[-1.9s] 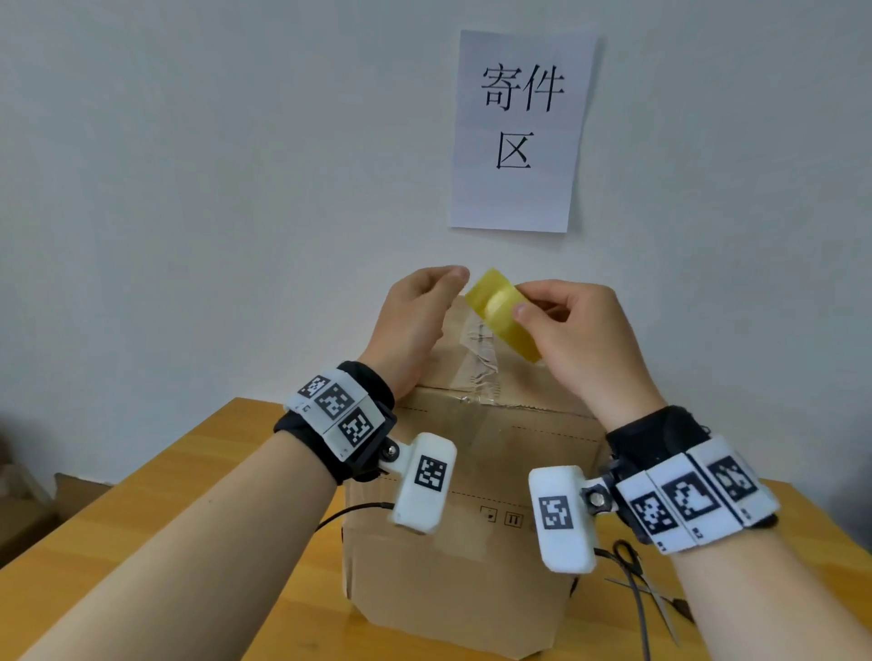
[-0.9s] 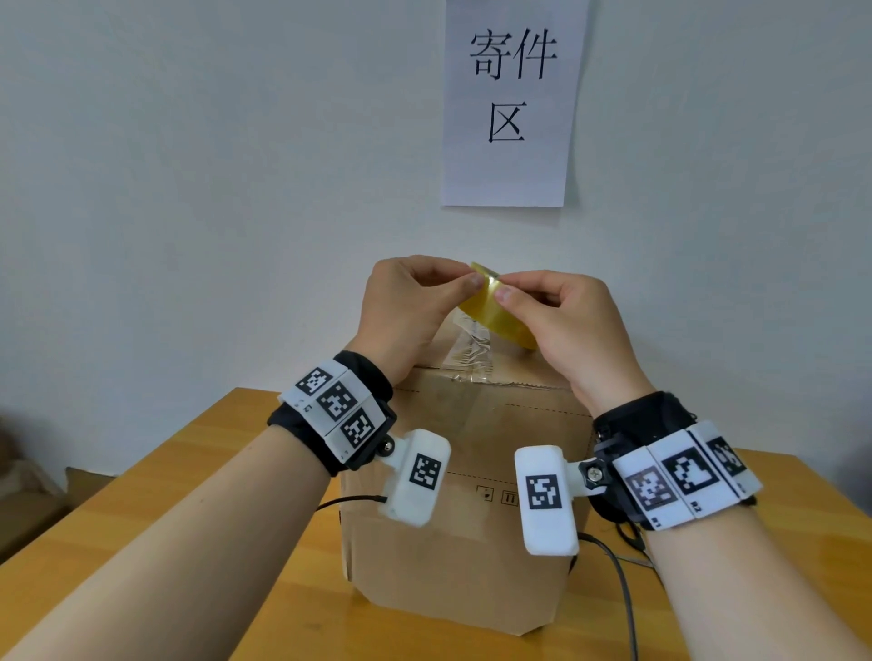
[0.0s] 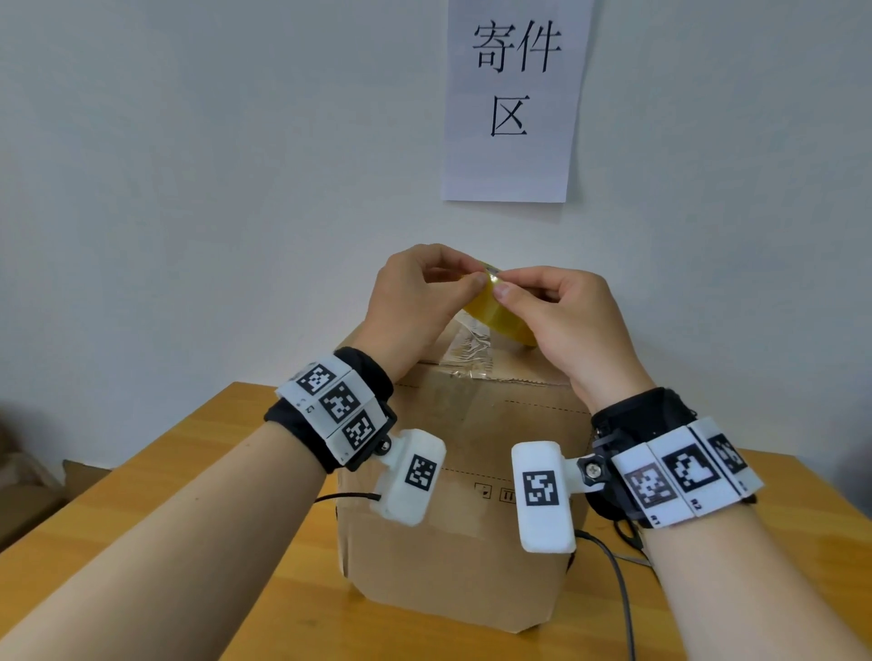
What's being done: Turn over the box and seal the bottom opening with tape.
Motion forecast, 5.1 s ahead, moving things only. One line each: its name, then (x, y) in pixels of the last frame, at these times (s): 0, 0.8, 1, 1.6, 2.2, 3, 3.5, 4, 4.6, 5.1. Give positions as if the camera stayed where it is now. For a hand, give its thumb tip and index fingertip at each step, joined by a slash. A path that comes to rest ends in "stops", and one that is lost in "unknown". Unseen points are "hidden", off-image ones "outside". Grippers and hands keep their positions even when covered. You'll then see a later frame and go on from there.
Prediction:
yellow tape roll: (500, 307) (503, 304) (514, 316) (519, 310) (515, 310) (510, 313) (511, 309) stops
left hand: (482, 273)/(482, 268) (486, 277)/(489, 280) (500, 295)/(497, 300) (484, 288)/(487, 281) (481, 279)/(480, 275) (470, 274)/(471, 282) (469, 270)/(468, 288) (476, 265)/(474, 259) (471, 265)/(474, 273) (473, 265)/(477, 272)
right hand: (497, 279)/(495, 271) (502, 283)/(498, 274) (522, 283)/(510, 280) (514, 313)/(504, 280) (506, 307)/(507, 275) (502, 311)/(504, 277) (505, 310)/(510, 273) (509, 303)/(513, 273) (512, 292)/(511, 274) (513, 294)/(509, 275)

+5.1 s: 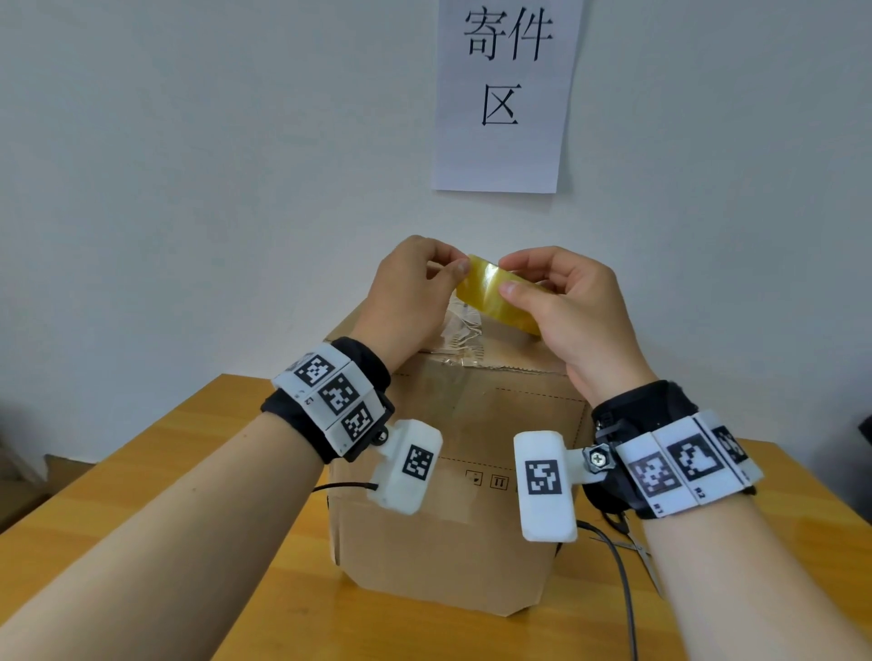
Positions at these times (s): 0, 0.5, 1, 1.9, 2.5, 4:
left hand: (464, 253)/(468, 261) (466, 255)/(469, 266) (474, 259)/(473, 246) (473, 249)/(478, 256) (455, 256)/(469, 250) (454, 248)/(469, 240)
right hand: (504, 282)/(500, 263) (505, 279)/(505, 261) (510, 273)/(512, 254) (503, 281)/(502, 264) (491, 280)/(499, 261) (485, 275)/(488, 268)

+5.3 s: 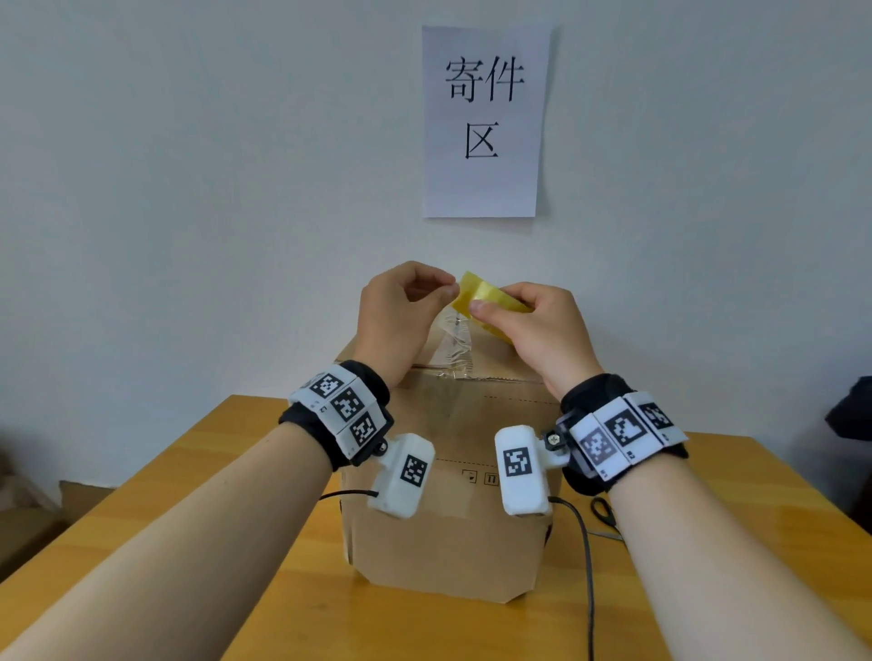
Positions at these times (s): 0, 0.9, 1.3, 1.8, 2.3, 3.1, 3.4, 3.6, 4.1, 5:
yellow tape roll: (490, 305) (501, 228) (498, 210) (490, 224) (503, 223) (513, 222) (508, 241) (500, 254) (462, 318) (475, 363)
left hand: (454, 286)/(453, 283) (466, 177)/(471, 172) (454, 174)/(458, 172) (432, 173)/(438, 175) (429, 167)/(434, 167) (410, 141)/(420, 141) (388, 154)/(400, 155) (366, 189)/(376, 195) (322, 284)/(328, 288) (302, 337)/(313, 338)
right hand: (472, 299)/(480, 297) (480, 232)/(485, 255) (477, 216)/(492, 239) (467, 241)/(491, 265) (481, 224)/(505, 260) (495, 195)/(517, 244) (482, 220)/(517, 274) (466, 222)/(529, 279) (438, 270)/(494, 315) (425, 320)/(468, 339)

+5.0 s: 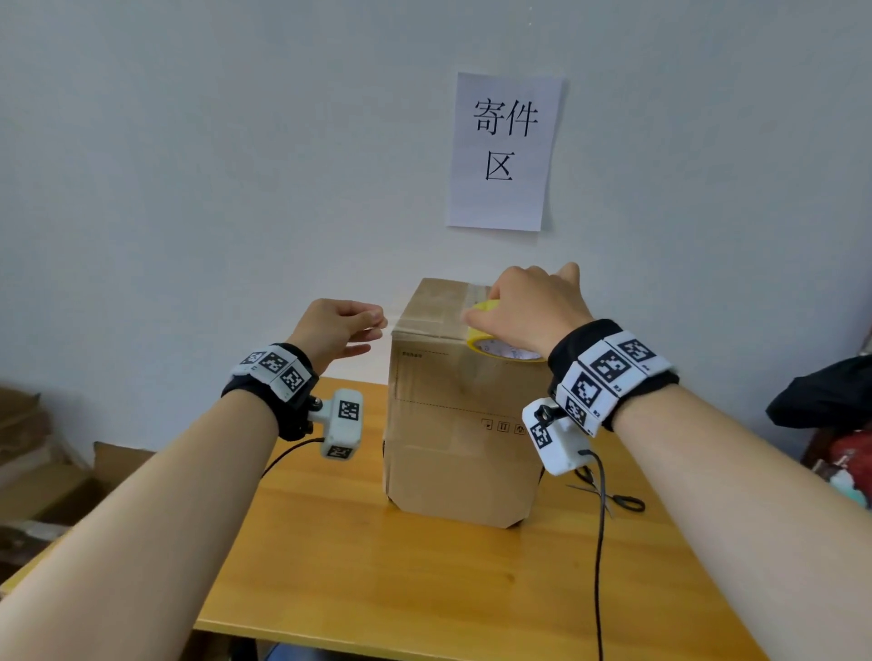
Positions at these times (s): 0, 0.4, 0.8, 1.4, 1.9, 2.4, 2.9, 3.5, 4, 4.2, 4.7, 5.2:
yellow tape roll: (505, 331) (496, 337) (492, 338) (495, 337) (521, 341) (532, 344) (534, 344) (529, 347) (536, 356) (533, 350) (545, 351) (579, 355)
brown cardboard box: (466, 399) (466, 399) (466, 399) (469, 398) (492, 402) stops
left hand: (376, 311)/(381, 313) (380, 319)/(385, 321) (385, 327)/(389, 326) (396, 339)/(394, 327) (422, 349)/(420, 332) (426, 332)/(433, 346) (438, 323)/(414, 323) (452, 330)/(419, 319) (455, 327)/(422, 329) (453, 326)/(416, 331) (448, 324)/(384, 322) (448, 323)/(385, 314)
right hand: (473, 301)/(501, 315) (467, 304)/(499, 323) (461, 307)/(494, 323) (469, 314)/(495, 329) (514, 327)/(527, 330) (517, 327)/(535, 334) (517, 328)/(536, 335) (494, 324)/(524, 339) (492, 331)/(539, 354) (483, 326)/(525, 340) (501, 329)/(539, 336) (519, 344)/(573, 345)

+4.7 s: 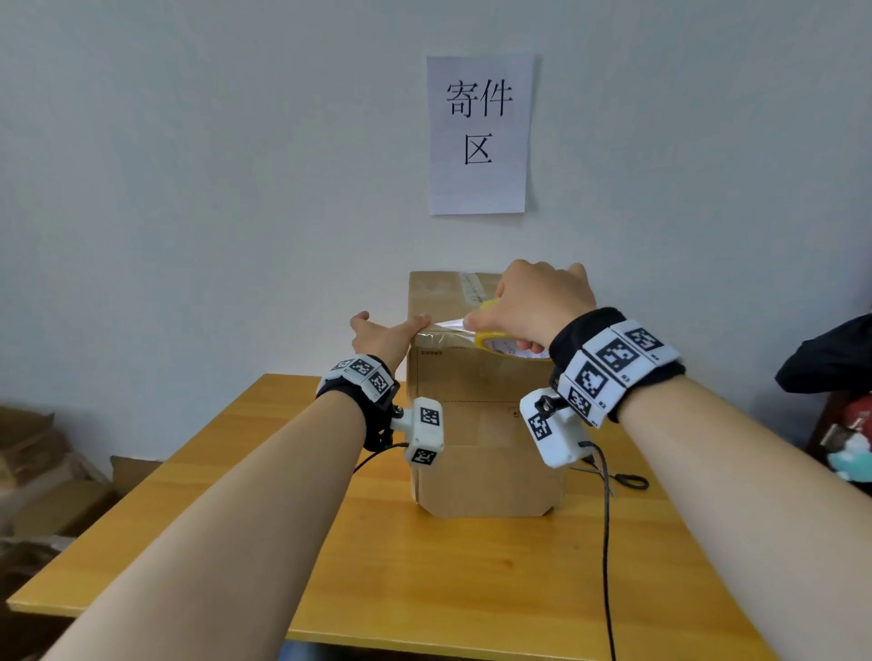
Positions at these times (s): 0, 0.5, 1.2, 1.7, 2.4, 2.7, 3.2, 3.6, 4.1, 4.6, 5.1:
yellow tape roll: (518, 331) (553, 333) (560, 337) (610, 322) (608, 335) (606, 335) stops
left hand: (426, 313)/(364, 316) (425, 312)/(363, 308) (426, 309)/(404, 318) (426, 309)/(409, 319) (428, 308)/(417, 317) (473, 323)/(446, 305) (455, 312)/(443, 315) (500, 326)/(438, 314) (490, 326)/(454, 310) (503, 313)/(480, 307) (521, 318)/(490, 314)
right hand: (471, 313)/(510, 317) (490, 327)/(548, 323) (516, 329)/(559, 338) (554, 316)/(603, 323) (564, 314)/(609, 331) (565, 315)/(605, 331) (569, 317)/(606, 327) (581, 318)/(604, 333) (570, 308)/(597, 326) (586, 317)/(598, 323) (593, 323)/(598, 325)

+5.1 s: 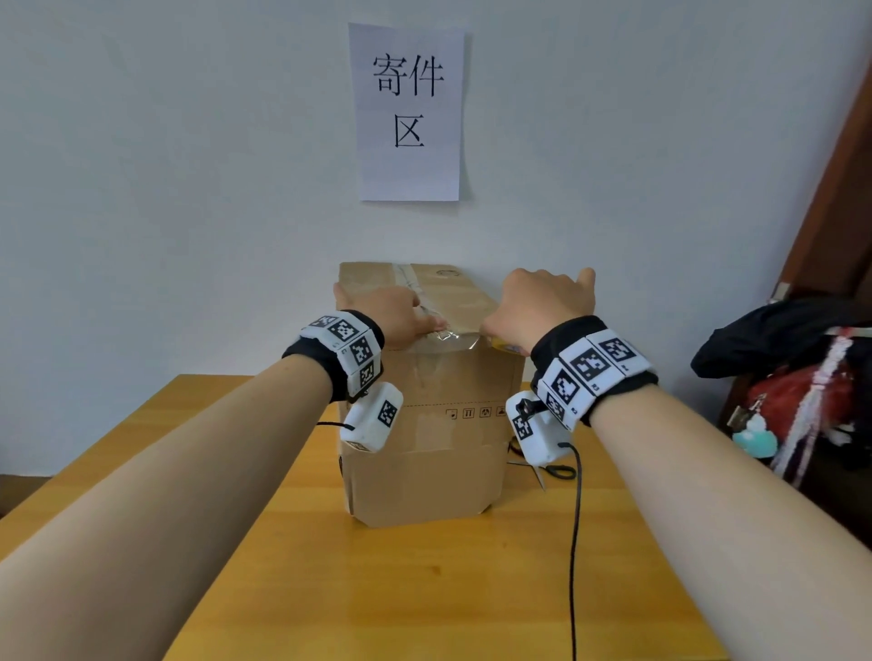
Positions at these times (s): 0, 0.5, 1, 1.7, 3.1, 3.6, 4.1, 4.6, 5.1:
yellow tape roll: (522, 334) (524, 334) (530, 337) (548, 330) (531, 346) (501, 334) (498, 336) (500, 336) (510, 337)
brown cardboard box: (425, 393) (425, 394) (429, 394) (430, 398) (393, 400) (373, 392) stops
left hand: (446, 315)/(416, 310) (460, 317)/(443, 291) (485, 322)/(466, 279) (486, 319)/(453, 309) (437, 325)/(409, 314) (407, 319)/(383, 311) (416, 310)/(388, 310) (443, 316)/(398, 321) (461, 317)/(398, 332)
right hand: (516, 322)/(519, 325) (503, 314)/(517, 318) (478, 318)/(519, 321) (497, 306)/(551, 317) (480, 326)/(533, 337) (452, 316)/(507, 324) (451, 316)/(501, 329) (454, 316)/(504, 332) (469, 315)/(502, 333)

